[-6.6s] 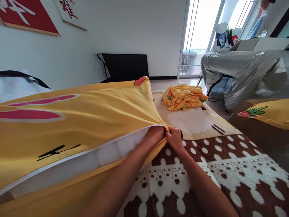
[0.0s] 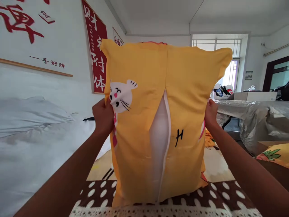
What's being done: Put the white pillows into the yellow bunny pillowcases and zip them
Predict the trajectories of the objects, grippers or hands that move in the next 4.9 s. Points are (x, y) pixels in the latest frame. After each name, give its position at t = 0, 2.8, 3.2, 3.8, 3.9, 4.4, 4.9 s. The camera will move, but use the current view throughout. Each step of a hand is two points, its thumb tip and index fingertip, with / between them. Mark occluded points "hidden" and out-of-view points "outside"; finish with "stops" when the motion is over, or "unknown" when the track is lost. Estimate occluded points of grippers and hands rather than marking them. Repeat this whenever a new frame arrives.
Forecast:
yellow bunny pillowcase: (156, 118) (160, 181) (161, 181) (162, 184) (162, 184) (163, 183) (159, 182)
white pillow: (159, 139) (148, 157) (155, 157) (164, 165) (166, 169) (169, 169) (159, 162)
right hand: (205, 97)/(201, 104) (202, 149)/(202, 151) (184, 153)/(182, 152) (202, 149)/(195, 145) (205, 153)/(198, 149) (208, 159)/(205, 162) (190, 169)/(184, 163)

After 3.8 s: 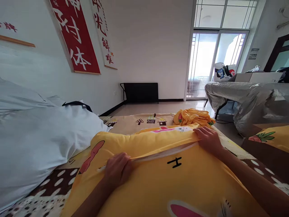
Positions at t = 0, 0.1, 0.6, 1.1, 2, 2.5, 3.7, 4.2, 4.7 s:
yellow bunny pillowcase: (158, 175) (158, 176) (159, 175) (155, 172) (154, 175) (150, 176) (142, 163) (151, 154) (153, 157)
white pillow: (160, 155) (163, 159) (166, 159) (154, 151) (156, 142) hidden hidden (150, 146) (149, 150)
left hand: (129, 160)/(130, 164) (130, 166)/(129, 172) (128, 162)/(128, 163) (127, 160)/(129, 155) (134, 144)/(131, 150) (115, 139)/(112, 145) (177, 173)/(181, 158) (182, 154)/(185, 141) (184, 145)/(185, 142)
right hand: (202, 136)/(194, 132) (206, 140)/(198, 137) (209, 148)/(205, 151) (188, 158)/(182, 152) (189, 139)/(191, 143) (189, 133)/(192, 137) (180, 137)/(178, 136) (185, 135)/(183, 135) (186, 135)/(183, 133)

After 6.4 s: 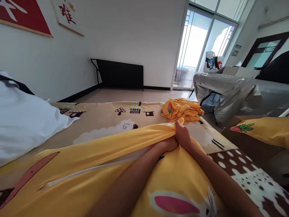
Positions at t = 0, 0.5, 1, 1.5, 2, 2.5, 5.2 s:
yellow bunny pillowcase: (138, 169) (131, 190) (114, 205) (120, 188) (141, 192) (157, 172) (151, 172)
white pillow: (126, 158) (137, 155) (103, 175) (105, 162) (131, 170) (152, 150) hidden
left hand: (179, 140)/(180, 134) (105, 167)/(112, 147) outside unknown
right hand: (177, 129)/(175, 126) (177, 135)/(176, 129) (180, 121)/(177, 122) (180, 116)/(175, 116) unknown

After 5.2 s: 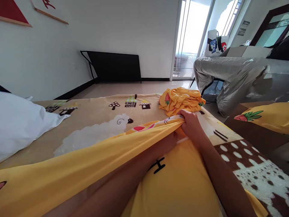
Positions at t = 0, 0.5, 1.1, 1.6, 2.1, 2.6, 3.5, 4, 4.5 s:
yellow bunny pillowcase: (140, 175) (142, 175) (143, 175) (143, 176) (143, 184) (142, 182) (141, 183) stops
white pillow: hidden hidden (91, 194) (92, 194) (78, 208) (77, 207) (70, 213) outside hidden
right hand: (183, 123)/(176, 119) (183, 123)/(175, 117) (183, 122)/(177, 120) (182, 125)/(174, 118) (184, 126)/(177, 125) (180, 126)/(175, 123) (182, 127)/(174, 121) (184, 126)/(174, 121) (184, 129)/(173, 124)

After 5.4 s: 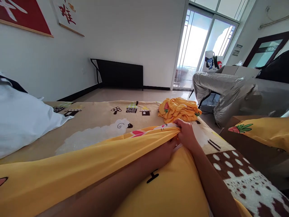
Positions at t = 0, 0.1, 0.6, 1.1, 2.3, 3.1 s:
right hand: (179, 134)/(172, 127) (178, 134)/(171, 128) (176, 134)/(170, 127) (176, 133)/(171, 128) (178, 135)/(169, 131) (176, 135)/(170, 135)

